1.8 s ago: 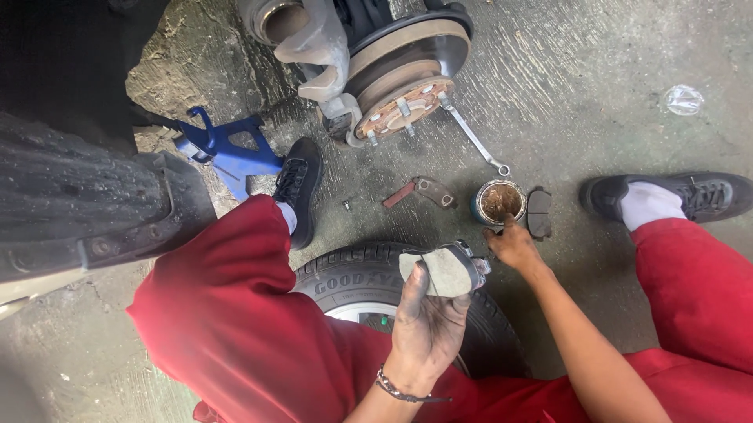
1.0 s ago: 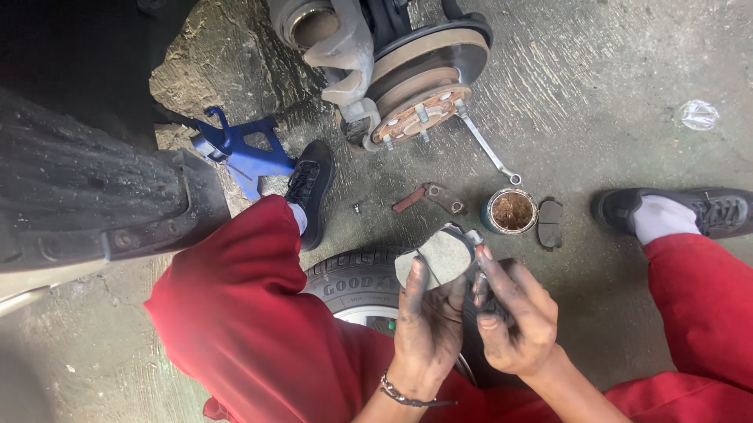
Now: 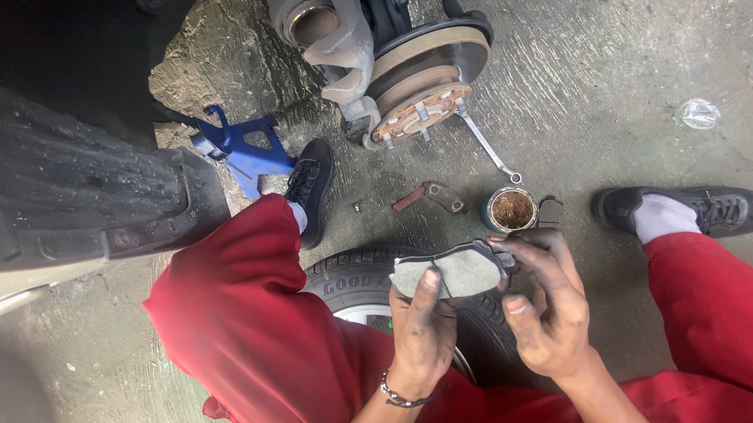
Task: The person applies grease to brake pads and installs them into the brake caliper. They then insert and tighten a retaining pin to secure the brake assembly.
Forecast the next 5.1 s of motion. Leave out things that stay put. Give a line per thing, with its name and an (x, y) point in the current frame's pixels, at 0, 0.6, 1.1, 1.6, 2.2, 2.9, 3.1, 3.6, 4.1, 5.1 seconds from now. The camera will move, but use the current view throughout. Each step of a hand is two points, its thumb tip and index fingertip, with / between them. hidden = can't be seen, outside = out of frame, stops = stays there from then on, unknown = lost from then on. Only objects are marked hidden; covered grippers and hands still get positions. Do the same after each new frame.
brake pad with light grey face: (451, 273) (454, 273) (441, 265) (431, 261) (435, 255) (420, 249) (418, 247) (424, 249) (422, 255) (387, 236)
left hand: (431, 274)/(439, 254) (454, 282)/(433, 271) (440, 273)/(423, 267) (429, 269)/(413, 263) (414, 256)/(427, 240) (405, 252)/(418, 239) (401, 253)/(420, 236) (408, 253)/(412, 237) (412, 258)/(402, 245) (386, 225)/(384, 210)
right hand: (508, 299)/(502, 241) (503, 301)/(510, 237) (501, 287)/(511, 221) (467, 295)/(485, 239) (471, 294)/(491, 245) (440, 302)/(460, 238) (439, 316)/(454, 246) (478, 304)/(465, 248) (582, 207)/(499, 218) (410, 264)/(410, 230)

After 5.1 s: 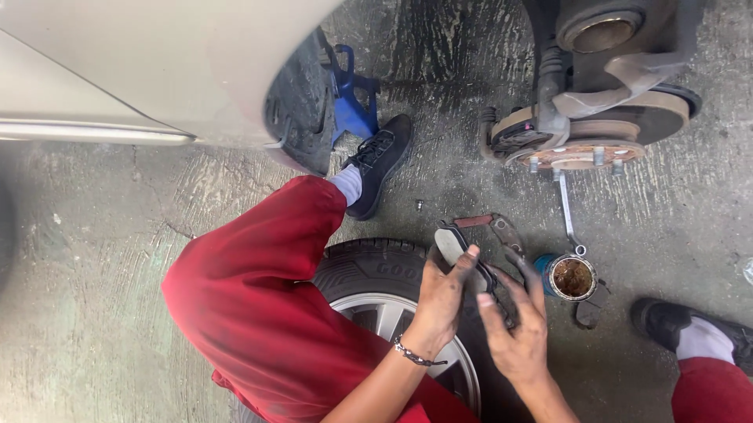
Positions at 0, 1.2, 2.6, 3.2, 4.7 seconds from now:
brake pad with light grey face: (462, 260) (470, 153) hidden hidden hidden
left hand: (473, 250)/(465, 235) (481, 168)/(440, 126) (543, 114)/(531, 81) (547, 87)/(530, 48) (615, 70)/(606, 42)
right hand: (488, 295)/(496, 265) (476, 191)/(488, 172) (519, 279)/(530, 255) (546, 292)/(538, 269) (549, 279)/(540, 256)

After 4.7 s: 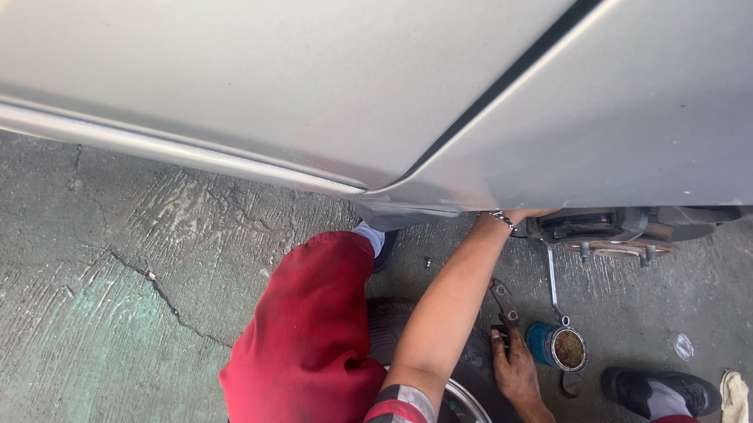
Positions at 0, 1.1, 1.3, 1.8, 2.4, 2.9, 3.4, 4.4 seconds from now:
left hand: (560, 192)/(553, 168) (580, 188)/(572, 160) (585, 191)/(579, 162) (583, 186)/(583, 173) (526, 166)/(516, 163) (529, 180)/(495, 200) (539, 189)/(509, 203) (529, 203)/(512, 198)
right hand: (500, 349)/(494, 328) (500, 336)/(512, 319) (499, 329)/(512, 315) (493, 335)/(490, 315) (451, 310)/(466, 303) (458, 318)/(467, 306) (460, 322)/(469, 308) (463, 330)/(468, 317)

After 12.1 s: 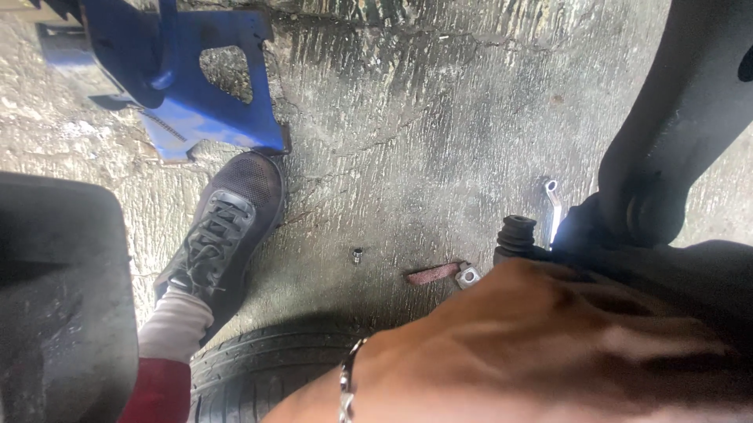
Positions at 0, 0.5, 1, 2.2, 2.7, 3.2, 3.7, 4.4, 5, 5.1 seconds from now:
small metal retaining bolt: (356, 255) (356, 255) (356, 255) (356, 255) hidden hidden hidden (348, 195) (424, 311) (447, 346)

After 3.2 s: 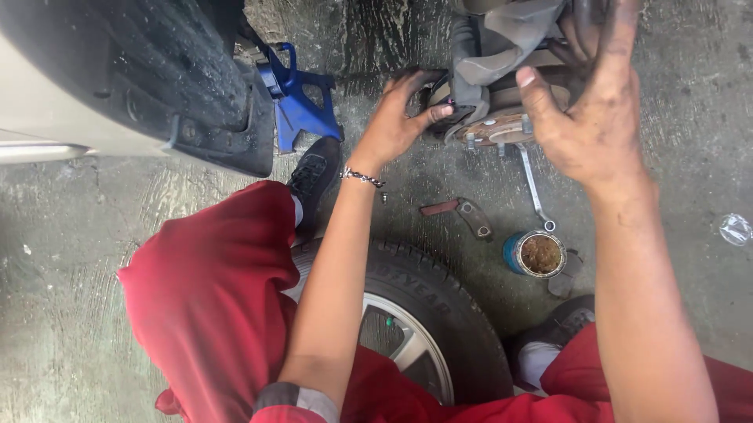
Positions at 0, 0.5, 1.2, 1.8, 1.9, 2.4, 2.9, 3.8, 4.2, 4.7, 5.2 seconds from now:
small metal retaining bolt: hidden hidden (402, 216) (435, 233) (445, 238) (557, 294) (546, 293) (533, 280) (523, 257) (516, 245) (511, 242)
left hand: (449, 115)/(428, 70) (385, 118)/(383, 108) (405, 215)/(385, 200) (416, 203)/(421, 200) (445, 217)/(452, 215) (550, 329)/(548, 283) (566, 359)/(548, 295) (509, 318)/(484, 293) (494, 294)/(499, 290) (492, 281)/(498, 280) (492, 278)/(496, 273)
right hand: (528, 69)/outside (520, 103)/(621, 15) (507, 124)/(601, 38) (533, 132)/(625, 47) (574, 126)/(670, 30) (645, 289)/(676, 183) (581, 333)/(725, 181) (537, 329)/(661, 186) (557, 250)/(687, 134) (536, 237)/(628, 121) (525, 228)/(592, 124)

